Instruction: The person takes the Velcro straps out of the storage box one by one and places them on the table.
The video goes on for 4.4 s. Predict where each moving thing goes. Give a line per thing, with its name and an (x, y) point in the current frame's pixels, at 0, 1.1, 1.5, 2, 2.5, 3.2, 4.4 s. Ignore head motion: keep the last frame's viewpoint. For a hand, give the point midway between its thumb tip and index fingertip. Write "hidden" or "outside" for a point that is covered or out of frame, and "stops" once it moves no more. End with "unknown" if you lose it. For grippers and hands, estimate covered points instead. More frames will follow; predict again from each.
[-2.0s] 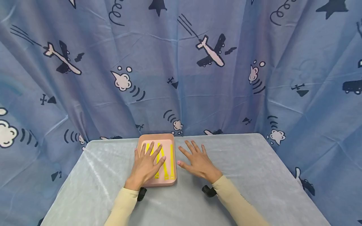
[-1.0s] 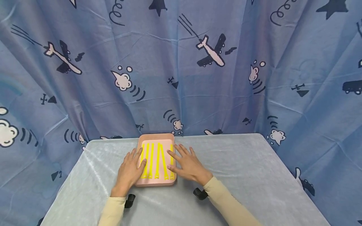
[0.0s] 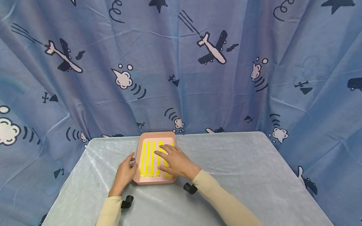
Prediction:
right hand: (163, 160) (150, 161) (151, 162) (152, 162) (152, 163) (155, 166) (153, 158)

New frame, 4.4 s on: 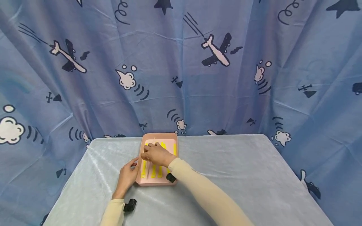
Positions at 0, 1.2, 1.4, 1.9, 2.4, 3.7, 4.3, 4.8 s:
yellow Velcro strap: (150, 157) (153, 150) (155, 149) (164, 152) (169, 156) (189, 157) stops
right hand: (155, 159) (156, 152) (159, 150) (165, 146) (172, 144) (194, 145) (196, 146) (194, 148)

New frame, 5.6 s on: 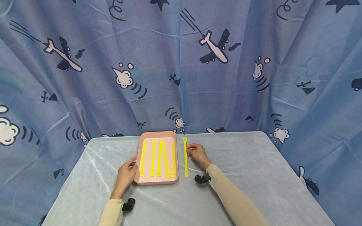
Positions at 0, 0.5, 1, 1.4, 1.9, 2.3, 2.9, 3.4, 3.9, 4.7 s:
right hand: (192, 149) (193, 149) (194, 148) (194, 148) (186, 146) (179, 147) (168, 156) (162, 161) (156, 162) (151, 163)

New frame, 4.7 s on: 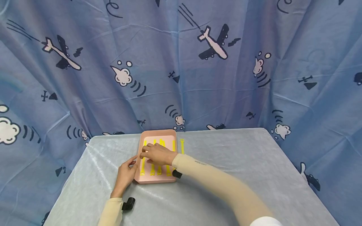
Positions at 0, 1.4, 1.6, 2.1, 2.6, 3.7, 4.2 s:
yellow Velcro strap: (144, 158) (146, 158) (146, 158) (145, 156) (144, 150) (156, 145) (162, 149)
right hand: (151, 160) (152, 161) (152, 162) (149, 158) (149, 155) (158, 145) (165, 141)

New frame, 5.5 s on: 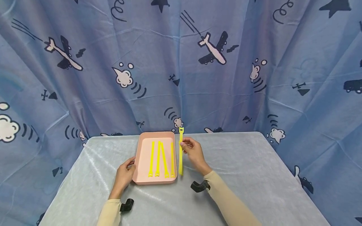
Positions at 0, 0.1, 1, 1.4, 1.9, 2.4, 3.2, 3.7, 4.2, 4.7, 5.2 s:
yellow Velcro strap: (181, 151) (183, 152) (190, 155) (188, 155) (188, 157) stops
right hand: (187, 142) (189, 142) (196, 146) (195, 148) (195, 149) (195, 149) (197, 150) (193, 151) (189, 150) (184, 148) (177, 147)

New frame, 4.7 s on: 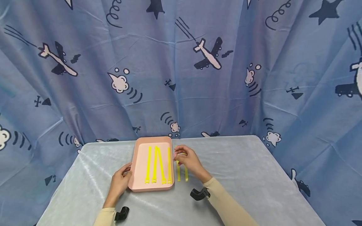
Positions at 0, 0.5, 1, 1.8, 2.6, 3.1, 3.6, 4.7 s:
right hand: (180, 152) (174, 152) (162, 153) (152, 155) (152, 162) (153, 166) (153, 166) (150, 168)

